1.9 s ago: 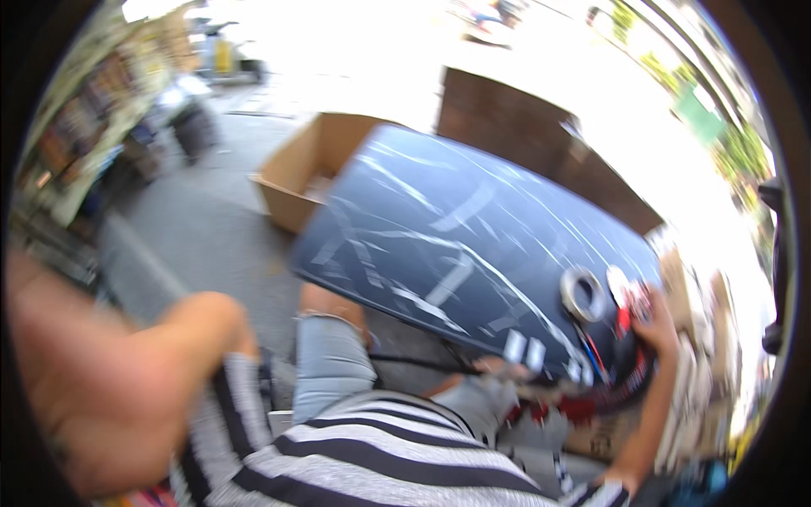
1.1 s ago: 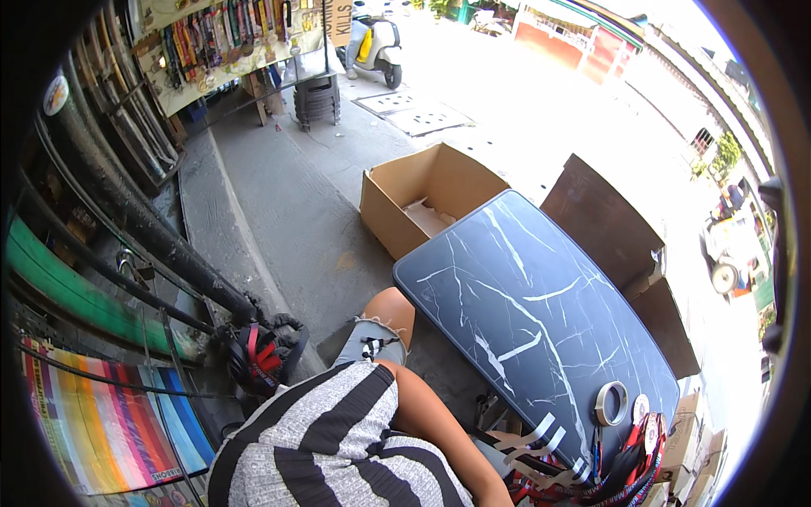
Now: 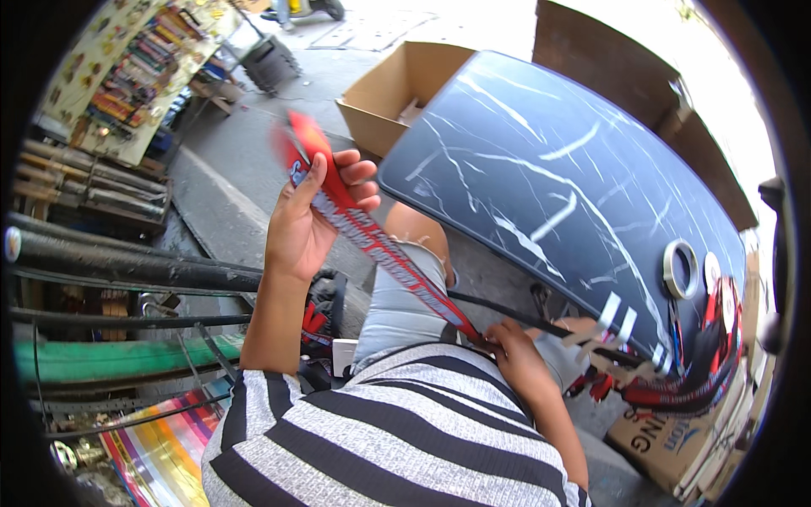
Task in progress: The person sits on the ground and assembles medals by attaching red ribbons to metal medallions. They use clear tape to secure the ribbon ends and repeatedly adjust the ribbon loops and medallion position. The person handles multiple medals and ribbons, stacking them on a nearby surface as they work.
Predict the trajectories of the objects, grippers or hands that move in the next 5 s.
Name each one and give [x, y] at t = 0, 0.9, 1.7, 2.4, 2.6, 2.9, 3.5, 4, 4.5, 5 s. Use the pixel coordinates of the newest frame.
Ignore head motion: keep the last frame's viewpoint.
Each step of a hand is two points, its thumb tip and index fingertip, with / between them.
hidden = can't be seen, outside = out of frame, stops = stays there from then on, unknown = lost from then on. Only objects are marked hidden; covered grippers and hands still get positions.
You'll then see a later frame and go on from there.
medal with red and black ribbon: [380, 251] [485, 314] [487, 338] [471, 352] [467, 339] [461, 321] [450, 285] [465, 312] [494, 329] [483, 338]
medal with red and black ribbon: [726, 314] [726, 314] [736, 320] [467, 376] [448, 344] [387, 292] [458, 310] [479, 334] [509, 332] [481, 339]
left hand: [317, 165]/[362, 162] [452, 301]/[476, 330] [480, 367]/[547, 367] [472, 414]/[541, 353] [440, 315]/[495, 307] [326, 230]/[404, 237] [485, 324]/[516, 278] [461, 368]/[478, 356] [474, 345]/[502, 378] [494, 379]/[519, 377]
right hand: [493, 348]/[486, 337] [487, 353]/[486, 333] [725, 327]/[753, 307] [507, 395]/[560, 375] [502, 369]/[531, 331] [500, 350]/[490, 339] [481, 336]/[473, 328] [505, 333]/[503, 336] [599, 338]/[606, 325] [723, 306]/[733, 301]

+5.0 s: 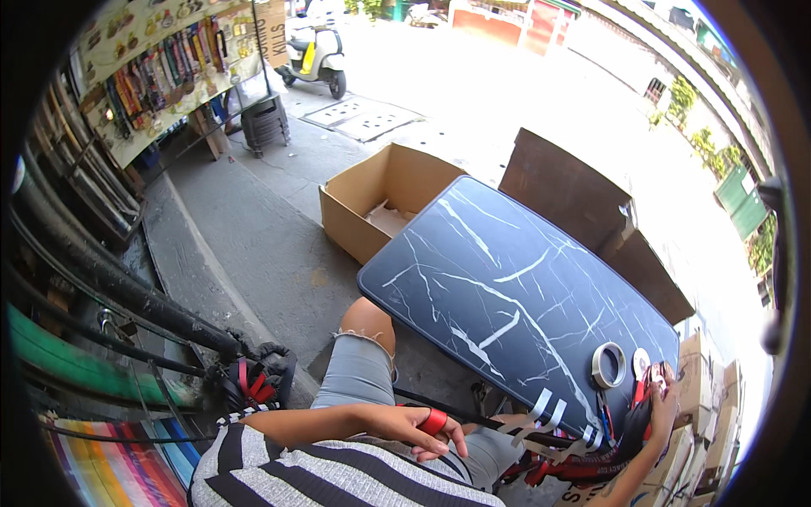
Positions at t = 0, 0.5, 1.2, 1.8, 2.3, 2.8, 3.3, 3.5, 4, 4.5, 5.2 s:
medal with red and black ribbon: [433, 422] [436, 424] [447, 458] hidden hidden hidden hidden hidden hidden [405, 397] [407, 372]
medal with red and black ribbon: [433, 422] [436, 424] [447, 458] hidden hidden hidden hidden hidden hidden hidden hidden
medal with red and black ribbon: [658, 383] [659, 400] [512, 481] [408, 404] [402, 408] [419, 416] [391, 362] [399, 366] [433, 375] [430, 399] [440, 396]
left hand: [443, 454]/[463, 455] [447, 459]/[465, 457] [450, 493]/[462, 500] [425, 423]/[440, 410] [418, 405]/[425, 404] [415, 384]/[438, 393] [396, 353]/[408, 353] [406, 347]/[418, 350] [441, 368]/[459, 367] [421, 430]/[442, 400] [441, 408]/[448, 402]
right hand: [655, 386]/[666, 381] [667, 395]/[675, 386] [521, 475]/[532, 447] [440, 434]/[445, 418] [417, 428]/[427, 413] [435, 438]/[440, 421] [436, 433]/[439, 430] [436, 431]/[435, 428] [411, 420]/[407, 409] [431, 421]/[428, 415] [417, 439]/[416, 425]

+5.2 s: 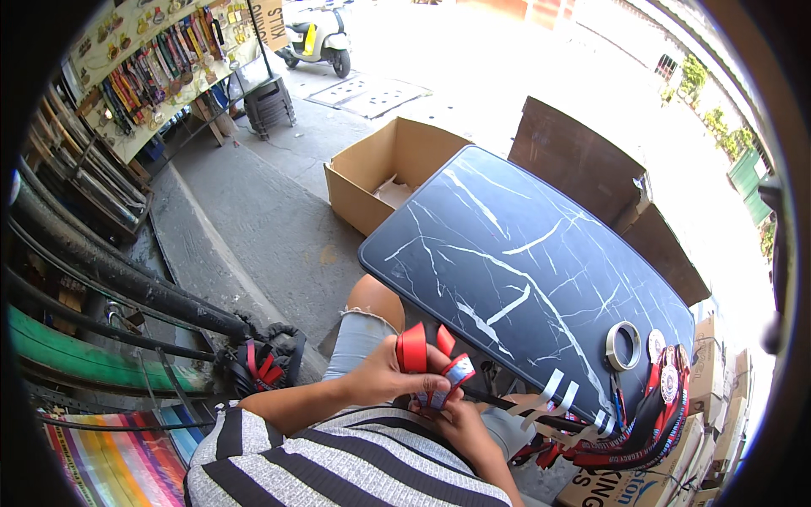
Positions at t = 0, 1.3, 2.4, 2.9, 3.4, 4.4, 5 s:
medal with red and black ribbon: [411, 350] [396, 342] [382, 315] [400, 320] [421, 347] [435, 341] [444, 398]
medal with red and black ribbon: [447, 375] [457, 386] [454, 389] [435, 379] [439, 391] [473, 386] [449, 394]
left hand: [445, 389]/[453, 381] [420, 389]/[455, 361] [435, 340]/[420, 332] [436, 341]/[411, 338] [447, 387]/[451, 376] [455, 370]/[478, 359] [424, 374]/[440, 445]
right hand: [425, 420]/[424, 405] [461, 402]/[454, 402] [459, 420]/[453, 416] [448, 415]/[442, 404] [436, 417]/[442, 390] [459, 408]/[467, 385] [455, 407]/[446, 375]

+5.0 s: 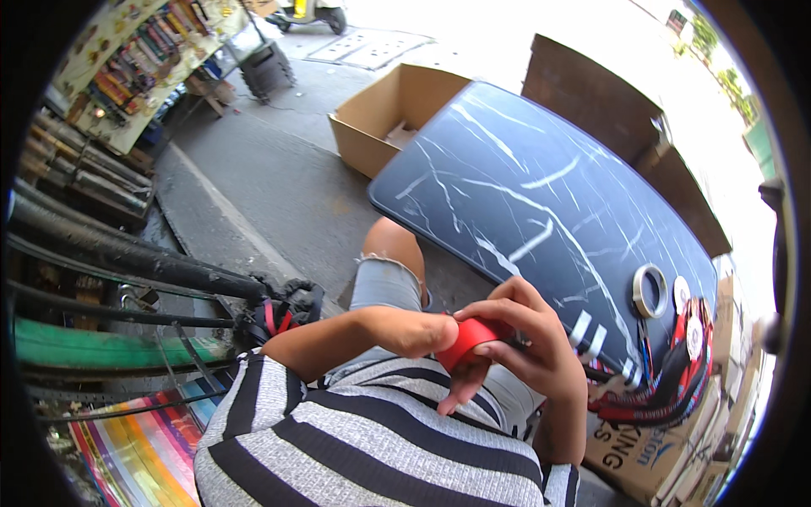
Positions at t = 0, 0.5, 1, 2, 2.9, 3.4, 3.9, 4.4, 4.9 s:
medal with red and black ribbon: [466, 342] [435, 325] [348, 284] [407, 222] [491, 248] [493, 263] [504, 285] [558, 318] [491, 417]
medal with red and black ribbon: [471, 337] [435, 325] [354, 284] [407, 222] [494, 256] [516, 262] [513, 291] [558, 318] [491, 417]
left hand: [442, 314]/[464, 396] [456, 287]/[447, 358] [239, 221]/[273, 311] [498, 216]/[475, 293] [621, 218]/[669, 231] [677, 198]/[699, 209] [698, 270]/[705, 274] [599, 432]/[602, 399] [487, 493]/[439, 483]
right hand: [478, 353]/[468, 317] [474, 333]/[472, 294] [403, 331]/[405, 288] [445, 305]/[441, 288] [465, 304]/[471, 293] [489, 313]/[491, 301] [462, 326]/[477, 299] [435, 320]/[444, 297] [474, 406]/[482, 368]

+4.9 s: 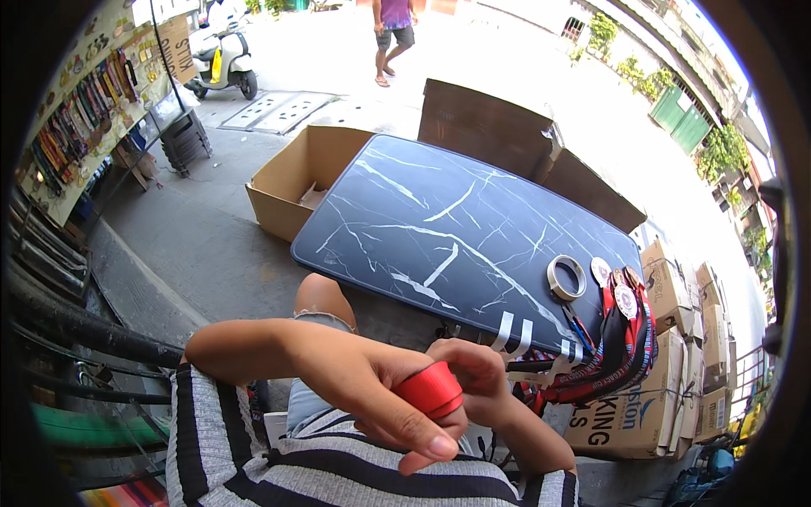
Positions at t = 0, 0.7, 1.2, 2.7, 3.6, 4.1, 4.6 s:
medal with red and black ribbon: [428, 390] [424, 376] [425, 348] hidden [331, 321] [367, 336] [379, 370]
medal with red and black ribbon: [626, 303] [626, 303] [626, 303] [431, 397] [385, 353] [394, 359] [401, 390]
left hand: [449, 452]/[408, 463] [422, 377]/[397, 406] [416, 342]/[410, 367] [420, 412]/[442, 389] [358, 334]/[359, 323] [396, 362]/[395, 339] [395, 389]/[391, 392]
right hand: [423, 407]/[419, 372] [439, 399]/[437, 353] [586, 329]/[589, 318] [445, 422]/[454, 406] [420, 399]/[416, 397] [401, 379]/[394, 371] [410, 392]/[410, 385]

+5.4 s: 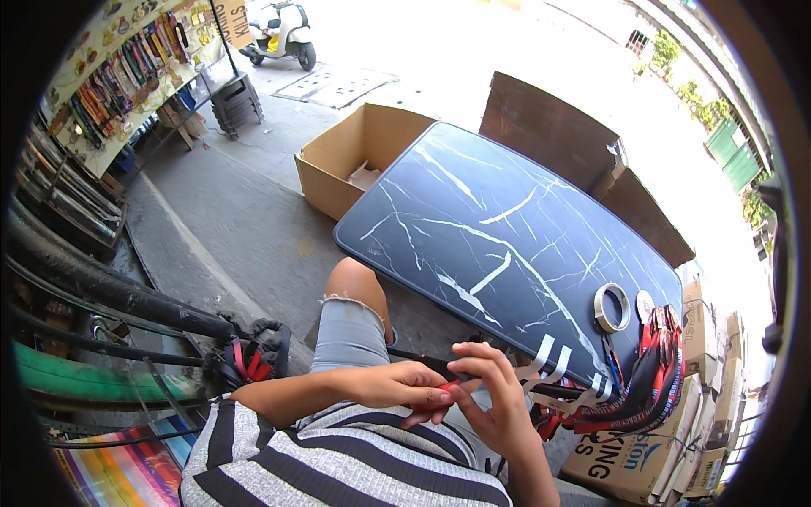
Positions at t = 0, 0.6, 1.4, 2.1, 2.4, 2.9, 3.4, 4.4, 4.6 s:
medal with red and black ribbon: [449, 392] [429, 374] [439, 379] [429, 410] [428, 412] [408, 361] [390, 335] [393, 326] [404, 335]
medal with red and black ribbon: hidden [669, 333] [667, 330] [638, 383] [447, 423] [431, 391] [419, 360] [410, 353] [422, 365]
left hand: [450, 392]/[445, 418] [432, 366]/[420, 389] [444, 378]/[432, 403] [445, 401]/[444, 430] [446, 398]/[457, 424] [426, 379]/[435, 367] [416, 351]/[415, 343] [414, 357]/[420, 336] [425, 366]/[432, 345]
right hand: [454, 390]/[455, 375] [679, 318]/[679, 322] [663, 352]/[670, 340] [650, 373]/[655, 372] [447, 436]/[449, 424] [421, 441]/[452, 375] [422, 398]/[427, 387] [418, 378]/[408, 371] [422, 378]/[421, 365]

